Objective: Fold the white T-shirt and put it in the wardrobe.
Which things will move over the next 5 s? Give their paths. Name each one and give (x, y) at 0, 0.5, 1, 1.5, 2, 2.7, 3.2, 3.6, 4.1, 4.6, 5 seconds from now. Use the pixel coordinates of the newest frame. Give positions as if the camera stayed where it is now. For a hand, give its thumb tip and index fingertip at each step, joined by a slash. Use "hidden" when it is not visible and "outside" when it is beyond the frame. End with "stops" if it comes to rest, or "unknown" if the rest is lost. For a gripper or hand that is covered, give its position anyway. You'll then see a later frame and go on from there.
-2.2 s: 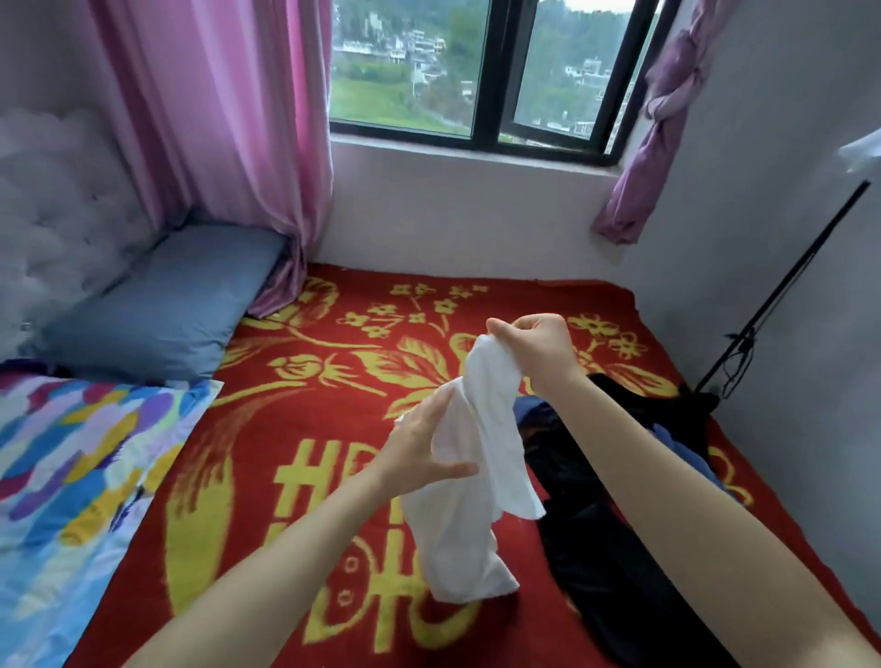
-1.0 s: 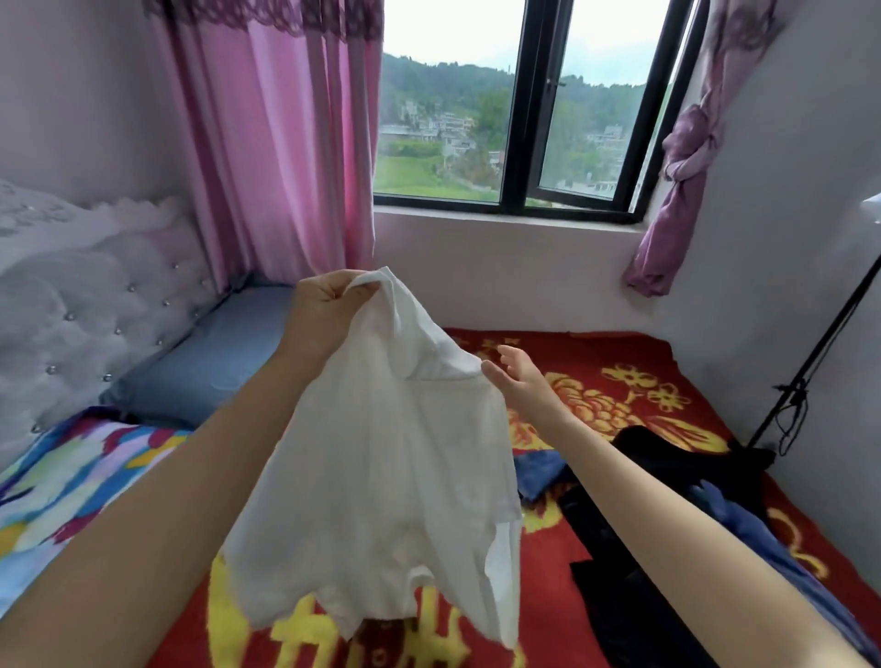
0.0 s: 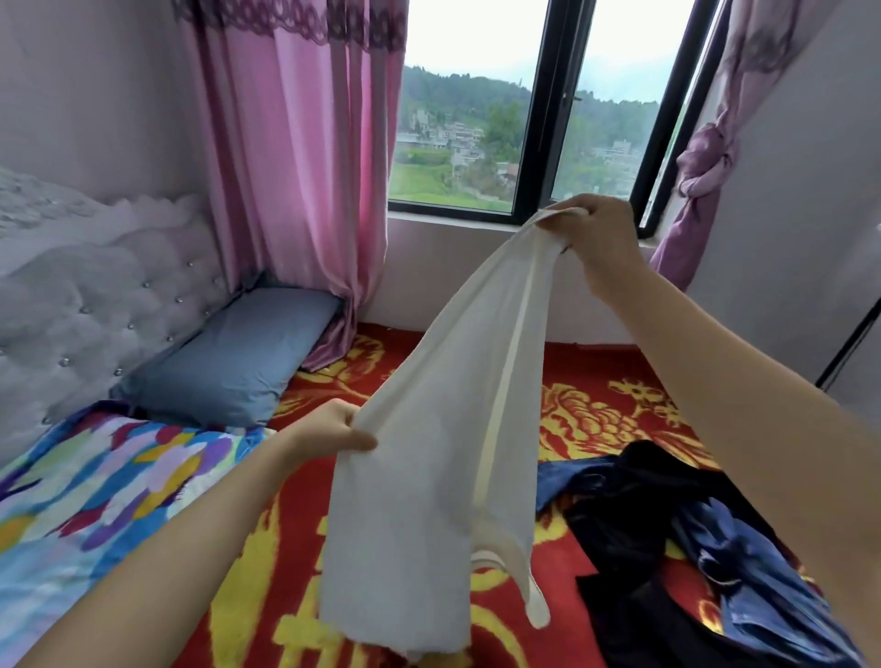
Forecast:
white sleeveless T-shirt: (438, 468) (482, 413) (441, 446) (429, 418) (450, 298) (429, 544) (430, 612) (423, 661) stops
left hand: (379, 447)/(376, 444) (324, 410)/(315, 398) (273, 365)/(271, 366) (302, 300)/(291, 307) (301, 222)/(294, 220) (269, 657)/(258, 661) outside outside (343, 572)/(337, 540) (352, 521)/(345, 495) (357, 493)/(348, 472)
right hand: (537, 225)/(538, 219) (674, 233)/(691, 234) (646, 335)/(659, 339) (598, 305)/(597, 306) (648, 240)/(648, 242) (627, 599)/(624, 603) outside outside (537, 553)/(531, 545) (496, 506)/(496, 494) (478, 483)/(479, 466)

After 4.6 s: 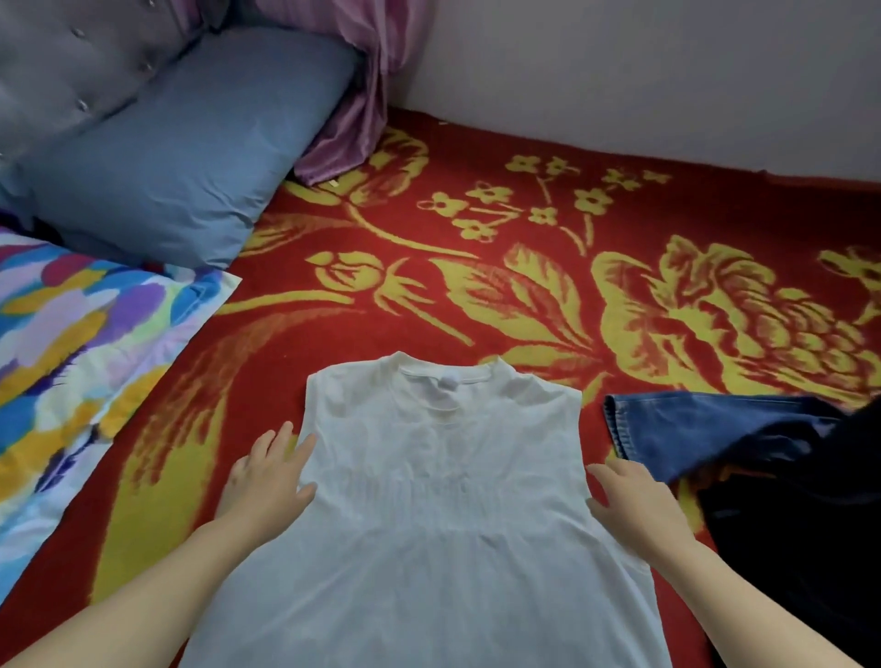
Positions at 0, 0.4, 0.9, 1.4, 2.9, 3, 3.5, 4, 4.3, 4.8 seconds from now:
white sleeveless T-shirt: (440, 551) (440, 551) (438, 549) (432, 613) (430, 603) (430, 606) outside (419, 657) stops
left hand: (314, 473)/(310, 422) (346, 402)/(337, 365) (330, 378)/(330, 352) (240, 522)/(261, 521) (291, 430)/(285, 427) (287, 435)/(279, 429) (221, 567)/(219, 564) (261, 489)/(231, 435) outside outside
right hand: (583, 489)/(584, 458) (550, 417)/(557, 385) (567, 398)/(565, 398) (617, 535)/(616, 533) (606, 470)/(618, 476) (614, 470)/(619, 473) (674, 616)/(677, 610) (620, 542)/(649, 501) outside outside

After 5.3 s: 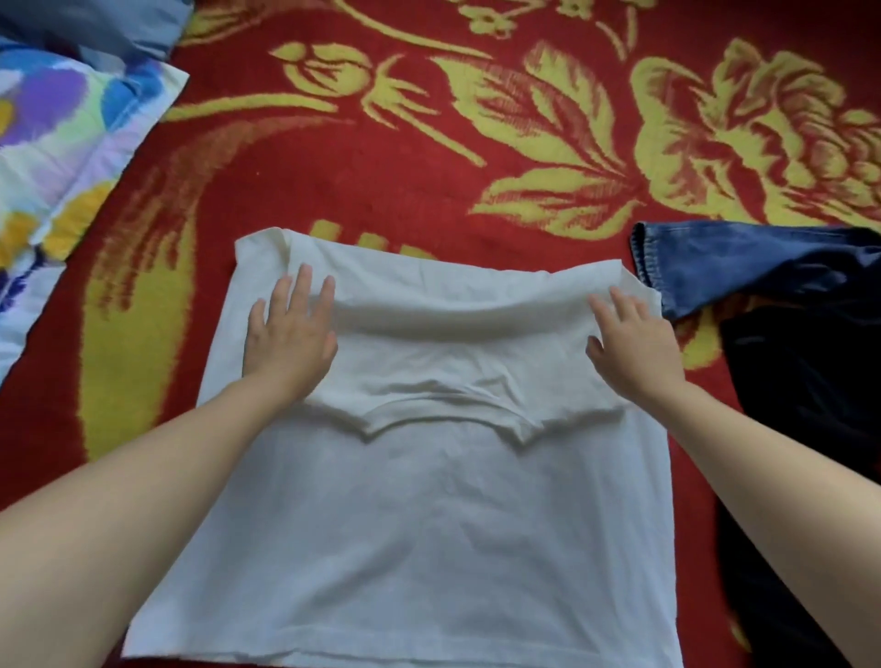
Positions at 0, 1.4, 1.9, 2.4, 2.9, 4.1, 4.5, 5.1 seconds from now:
white sleeveless T-shirt: (434, 461) (421, 521) (417, 529) (418, 562) (418, 562) (407, 570) (299, 557) (295, 553)
left hand: (326, 327)/(322, 270) (197, 573)/(207, 570) (177, 575)/(187, 579) outside/(248, 645) (194, 604)/(162, 539) outside/(324, 591) outside/(149, 665) outside/(286, 625)
right hand: (595, 333)/(597, 291) (569, 662)/(555, 554) (649, 543)/(623, 526) outside/(585, 642) outside/(714, 617) (621, 636)/(628, 662) (94, 660)/(161, 553) outside/(348, 657)

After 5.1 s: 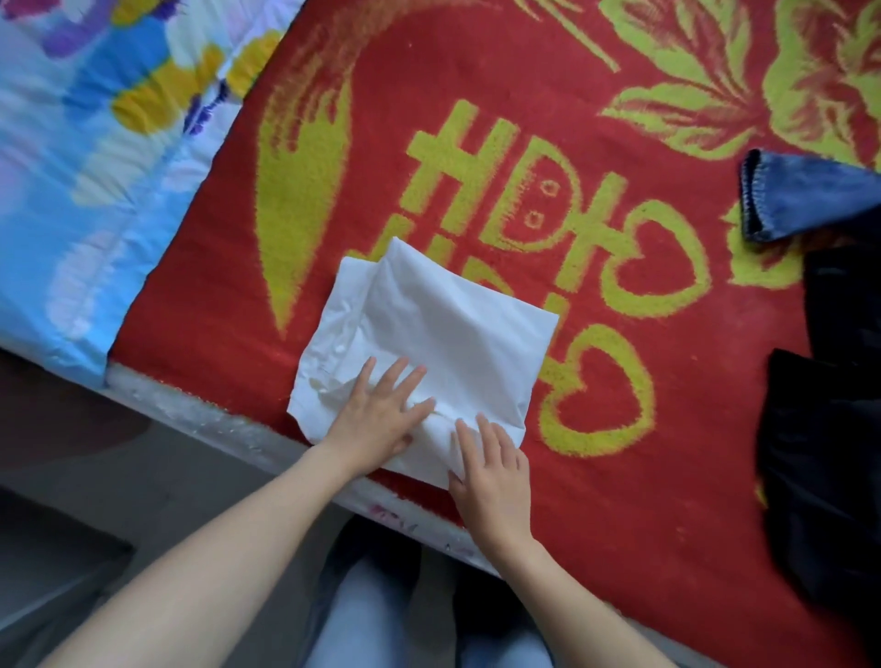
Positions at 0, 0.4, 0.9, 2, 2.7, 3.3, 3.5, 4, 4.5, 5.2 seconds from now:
white sleeveless T-shirt: (429, 358) (429, 358) (429, 358) outside hidden hidden hidden hidden hidden hidden
left hand: (387, 459)/(413, 417) (320, 480)/(358, 446) (326, 500)/(379, 421) outside unknown
right hand: (464, 506)/(460, 446) (475, 543)/(460, 491) (505, 510)/(460, 462) outside unknown

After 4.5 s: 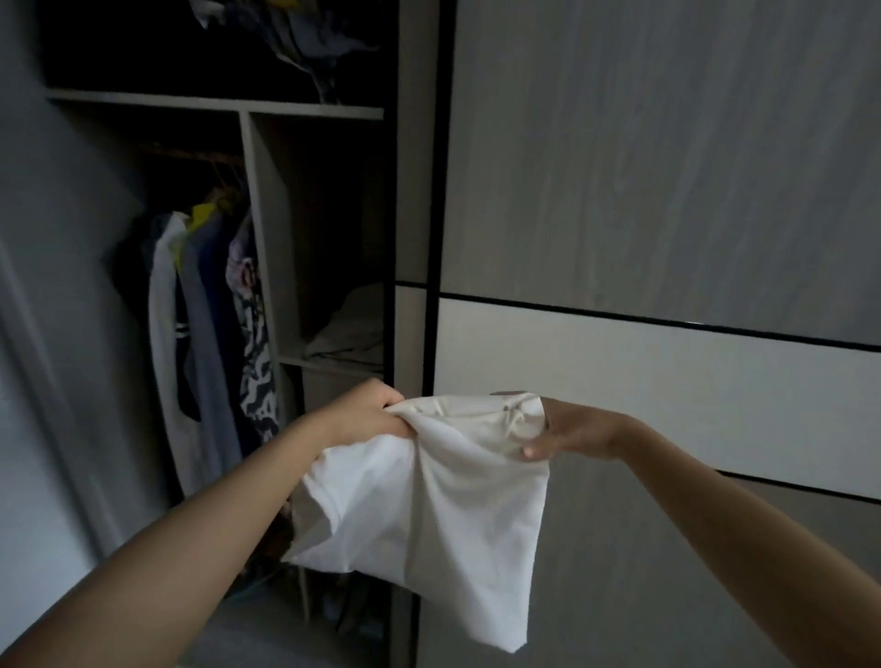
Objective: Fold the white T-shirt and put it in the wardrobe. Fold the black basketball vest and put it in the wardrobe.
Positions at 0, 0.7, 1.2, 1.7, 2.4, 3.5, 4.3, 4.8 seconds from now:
white sleeveless T-shirt: (434, 503) (271, 364) (318, 288) (367, 228) (369, 260) (299, 252) hidden hidden
left hand: (414, 433)/(400, 434) (252, 355)/(255, 343) (318, 248)/(310, 247) (347, 194)/(352, 201) (373, 283)/(381, 274) (370, 340)/(395, 318) outside unknown
right hand: (511, 459)/(491, 411) (340, 327)/(341, 325) (381, 220)/(392, 219) (424, 193)/(433, 198) (425, 273)/(440, 255) (437, 436)/(441, 388) unknown

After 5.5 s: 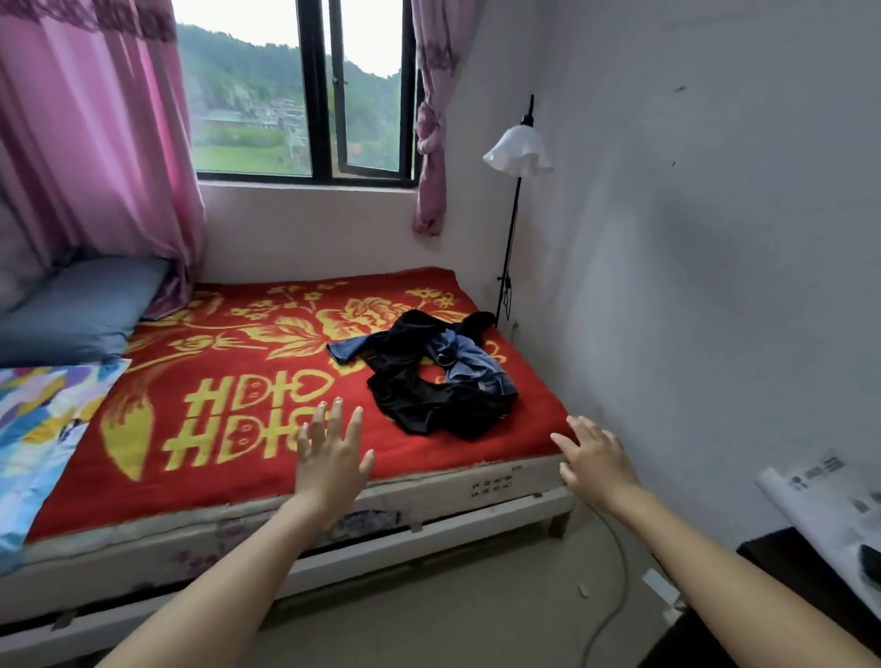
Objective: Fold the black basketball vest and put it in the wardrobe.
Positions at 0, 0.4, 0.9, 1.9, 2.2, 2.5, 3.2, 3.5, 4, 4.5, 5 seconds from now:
black basketball vest: (435, 406) (435, 406) (435, 406) (435, 406) (435, 405) (436, 405) (377, 357) (348, 318) (352, 305) (341, 292) (333, 295)
left hand: (373, 445)/(356, 403) (381, 420)/(363, 392) (375, 379)/(361, 365) (452, 412)/(440, 391) (444, 425)/(444, 423) (436, 418)/(436, 425) (347, 338)/(350, 339) (347, 276)/(335, 262) (332, 233)/(335, 235) (338, 202)/(341, 208) (275, 212)/(277, 221)
right hand: (559, 460)/(551, 427) (510, 425)/(508, 406) (478, 391)/(480, 380) (493, 404)/(502, 394) (492, 416)/(497, 407) (494, 417)/(494, 415) (415, 325)/(423, 333) (370, 252)/(385, 248) (355, 218)/(361, 226) (368, 262)/(375, 260) (371, 237)/(374, 235)

